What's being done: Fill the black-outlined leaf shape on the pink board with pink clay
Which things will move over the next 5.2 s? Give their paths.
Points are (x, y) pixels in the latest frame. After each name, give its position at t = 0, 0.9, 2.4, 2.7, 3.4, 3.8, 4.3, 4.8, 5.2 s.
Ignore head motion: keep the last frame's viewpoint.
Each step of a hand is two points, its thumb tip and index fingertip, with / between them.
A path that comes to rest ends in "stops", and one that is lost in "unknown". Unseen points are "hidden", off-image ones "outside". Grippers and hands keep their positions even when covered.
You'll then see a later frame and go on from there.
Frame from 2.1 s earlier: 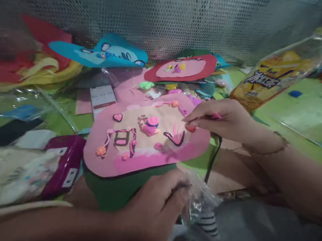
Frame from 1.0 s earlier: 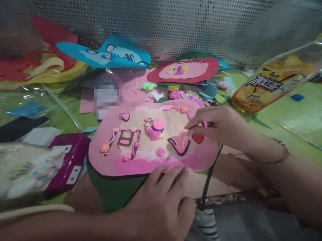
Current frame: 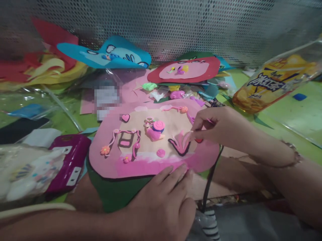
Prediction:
pink clay sculpting tool: hidden hidden (210, 127) (210, 122) (211, 121) (213, 120) (214, 116) stops
left hand: (189, 208)/(186, 202) (187, 206)/(185, 203) (187, 199)/(183, 203) (186, 202)/(186, 198) (187, 201)/(184, 200) (186, 203)/(184, 201) (186, 203)/(184, 204) stops
right hand: (190, 136)/(198, 137) (189, 140)/(192, 140) (191, 144)/(184, 146) (191, 144)/(186, 140) (191, 145)/(192, 144) (191, 137)/(184, 143) (194, 142)/(195, 140) (196, 146)/(197, 143) (193, 138)/(187, 142)

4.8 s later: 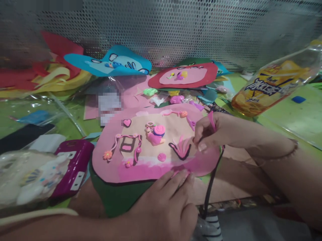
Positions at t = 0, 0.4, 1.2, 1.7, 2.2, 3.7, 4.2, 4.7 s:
pink clay sculpting tool: (212, 121) (212, 120) (209, 116) (205, 108) (206, 109) (206, 114) stops
left hand: (187, 208)/(183, 211) (186, 206)/(183, 210) (186, 202)/(183, 206) (190, 202)/(190, 190) (192, 200)/(191, 181) (192, 201)/(192, 182) (192, 203)/(192, 181) (195, 203)/(193, 184)
right hand: (196, 150)/(197, 148) (193, 143)/(187, 146) (194, 143)/(192, 142) (191, 124)/(186, 125) (197, 123)/(196, 127) (192, 125)/(189, 130) (196, 128)/(197, 129) (196, 127)/(193, 130)

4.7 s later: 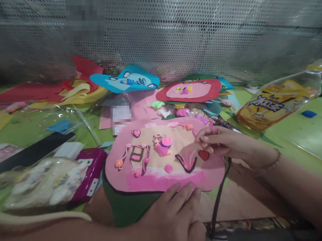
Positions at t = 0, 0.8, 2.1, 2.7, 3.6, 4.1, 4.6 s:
pink clay sculpting tool: (212, 129) (213, 128) (215, 134) stops
left hand: (203, 218)/(201, 198) (201, 218)/(201, 197) (194, 222)/(190, 228) (194, 223)/(189, 229) (192, 220)/(189, 228) stops
right hand: (203, 141)/(200, 143) (204, 143)/(206, 144) (199, 154)/(197, 154) (195, 149)/(201, 157) (197, 146)/(199, 158) (198, 153)/(189, 151) (200, 150)/(188, 145)

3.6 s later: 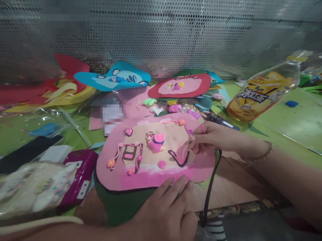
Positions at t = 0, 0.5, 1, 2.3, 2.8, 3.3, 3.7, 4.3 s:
right hand: (187, 141)/(190, 152) (189, 147)/(181, 145) (191, 144)/(180, 140) (188, 138)/(184, 145) (187, 138)/(194, 149) (189, 135)/(197, 148) (188, 135)/(191, 147) (186, 138)/(184, 140)

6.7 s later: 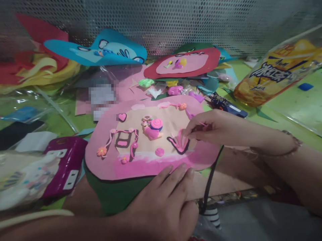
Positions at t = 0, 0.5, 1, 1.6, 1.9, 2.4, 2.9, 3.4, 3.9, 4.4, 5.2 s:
pink clay sculpting tool: (198, 127) (198, 132) (197, 132) (196, 134) (197, 134) (198, 135) (199, 131) (197, 132) (195, 135) stops
right hand: (190, 136)/(186, 140) (186, 139)/(184, 144) (189, 140)/(185, 145) (190, 138)/(183, 145) (190, 138)/(183, 143) (194, 135)/(184, 143) (194, 132)/(185, 138) (195, 132)/(188, 138) (191, 137)/(187, 142) (194, 137)/(186, 139) (197, 136)/(188, 141)

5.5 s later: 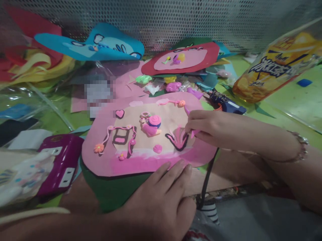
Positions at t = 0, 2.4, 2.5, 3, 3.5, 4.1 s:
pink clay sculpting tool: (195, 133) (204, 145) (204, 144) (207, 143) (207, 143) (208, 148)
right hand: (195, 132)/(187, 138) (204, 139)/(190, 143) (204, 139)/(185, 142) (203, 137)/(187, 144) (205, 137)/(184, 141) (202, 142)/(193, 150)

